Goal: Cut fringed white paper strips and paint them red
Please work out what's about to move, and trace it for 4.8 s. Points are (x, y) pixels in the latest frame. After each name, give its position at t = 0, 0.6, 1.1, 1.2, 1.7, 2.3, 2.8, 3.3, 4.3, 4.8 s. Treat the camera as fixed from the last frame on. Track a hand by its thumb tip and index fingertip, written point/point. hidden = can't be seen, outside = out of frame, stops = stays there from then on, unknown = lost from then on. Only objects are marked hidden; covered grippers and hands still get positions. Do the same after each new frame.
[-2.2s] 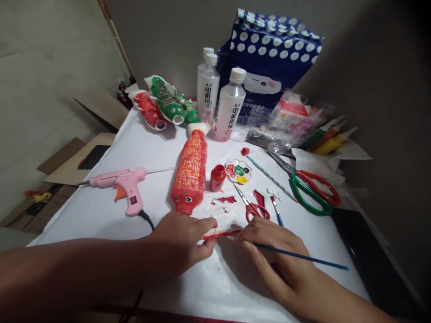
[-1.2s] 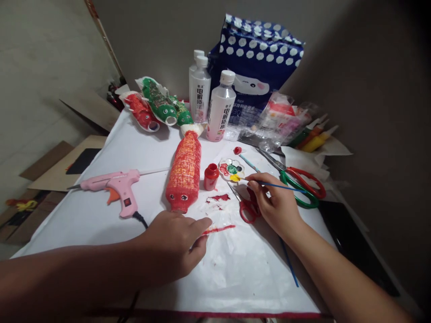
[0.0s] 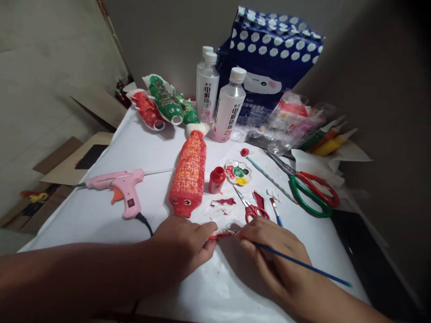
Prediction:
thin blue paintbrush: (286, 257) (284, 246) (310, 209) (301, 199) (276, 189) (311, 247) (291, 251) (287, 250) (278, 245) (283, 241)
right hand: (248, 246)/(238, 244) (246, 241)/(236, 241) (266, 202)/(260, 201) (268, 193)/(261, 191) (260, 187)/(253, 185) (261, 242)/(252, 246) (250, 247)/(242, 245) (248, 244)/(241, 245) (245, 244)/(236, 247) (250, 241)/(242, 245)

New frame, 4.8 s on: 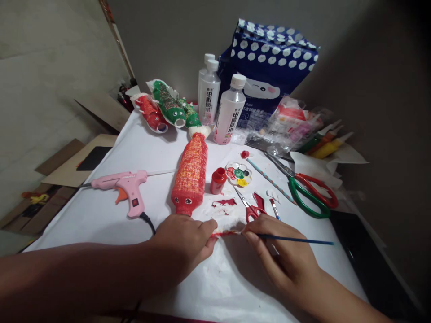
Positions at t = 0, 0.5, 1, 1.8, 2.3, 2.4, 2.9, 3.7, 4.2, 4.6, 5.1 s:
thin blue paintbrush: (283, 238) (279, 238) (284, 226) (290, 192) (276, 189) (277, 189) (288, 219) (280, 225) (279, 224) (277, 224) (280, 229)
right hand: (251, 238)/(243, 242) (252, 239)/(242, 242) (253, 228)/(247, 231) (267, 188)/(260, 186) (260, 187)/(253, 185) (261, 187)/(254, 185) (261, 223)/(255, 232) (253, 228)/(246, 234) (254, 229)/(246, 234) (253, 228)/(247, 233) (250, 232)/(243, 235)

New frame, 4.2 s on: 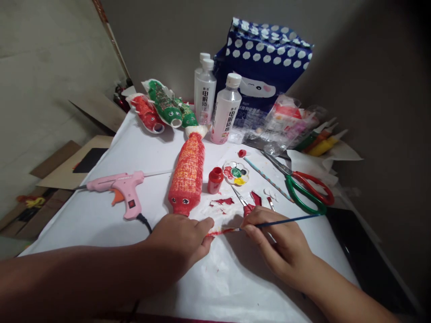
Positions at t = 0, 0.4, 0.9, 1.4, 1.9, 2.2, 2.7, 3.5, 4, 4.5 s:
thin blue paintbrush: (275, 223) (273, 223) (276, 227) (276, 224) (329, 240) (334, 248) (281, 258) (247, 253) (337, 234) (366, 235)
left hand: (203, 235)/(206, 227) (203, 235)/(206, 227) (202, 236)/(206, 227) (203, 236)/(207, 227) (203, 236)/(206, 229) (204, 236)/(205, 228) (209, 270)/(220, 259) outside (126, 188)/(136, 177) (91, 163)/(100, 163)
right hand: (251, 228)/(243, 233) (250, 227)/(243, 232) (247, 231)/(240, 234) (250, 228)/(242, 233) (270, 217)/(261, 212) (297, 216)/(294, 210) (258, 239)/(252, 243) (238, 241)/(235, 241) (313, 212)/(305, 218) (369, 217)/(311, 200)

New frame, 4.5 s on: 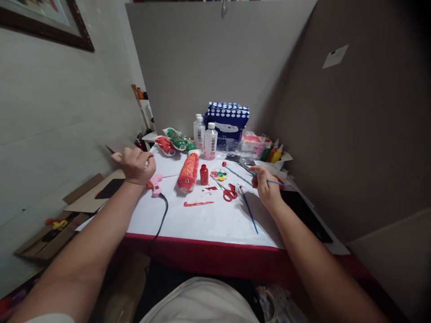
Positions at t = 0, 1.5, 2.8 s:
thin blue paintbrush: (268, 180) (251, 192) (261, 185)
left hand: (148, 160)/(151, 161) (140, 158)/(143, 158) (210, 226)/(213, 232)
right hand: (260, 168)/(249, 173) (241, 185)/(241, 182) (249, 180)/(246, 180)

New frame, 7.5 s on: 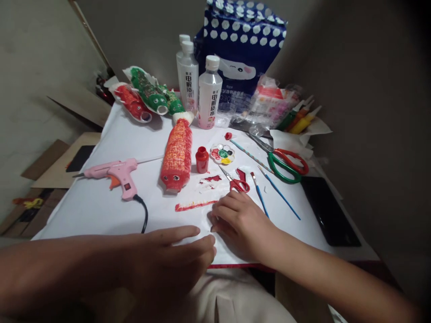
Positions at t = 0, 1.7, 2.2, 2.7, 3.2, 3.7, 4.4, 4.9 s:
right hand: (213, 222)/(214, 221) (242, 212)/(239, 217) (216, 219)/(217, 225) (231, 214)/(223, 222) (222, 211)/(219, 214) (217, 213)/(221, 217) (247, 229)/(240, 232) (264, 209)/(257, 208)

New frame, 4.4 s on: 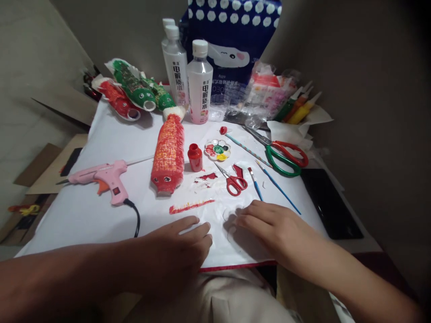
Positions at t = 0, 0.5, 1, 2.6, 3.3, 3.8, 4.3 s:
small white paper cutout: (264, 184) hidden hidden (264, 181) (236, 200) (207, 220) hidden
left hand: (195, 258)/(198, 262) (194, 252)/(202, 249) (193, 255)/(200, 255) (192, 238)/(206, 227) (192, 237)/(201, 236) (188, 238)/(203, 231) (195, 243)/(210, 238)
right hand: (245, 229)/(237, 232) (262, 208)/(255, 207) (249, 209)/(245, 214) (268, 182)/(264, 184) (219, 237)/(211, 240) (220, 231)/(215, 236) (220, 236)/(214, 238)

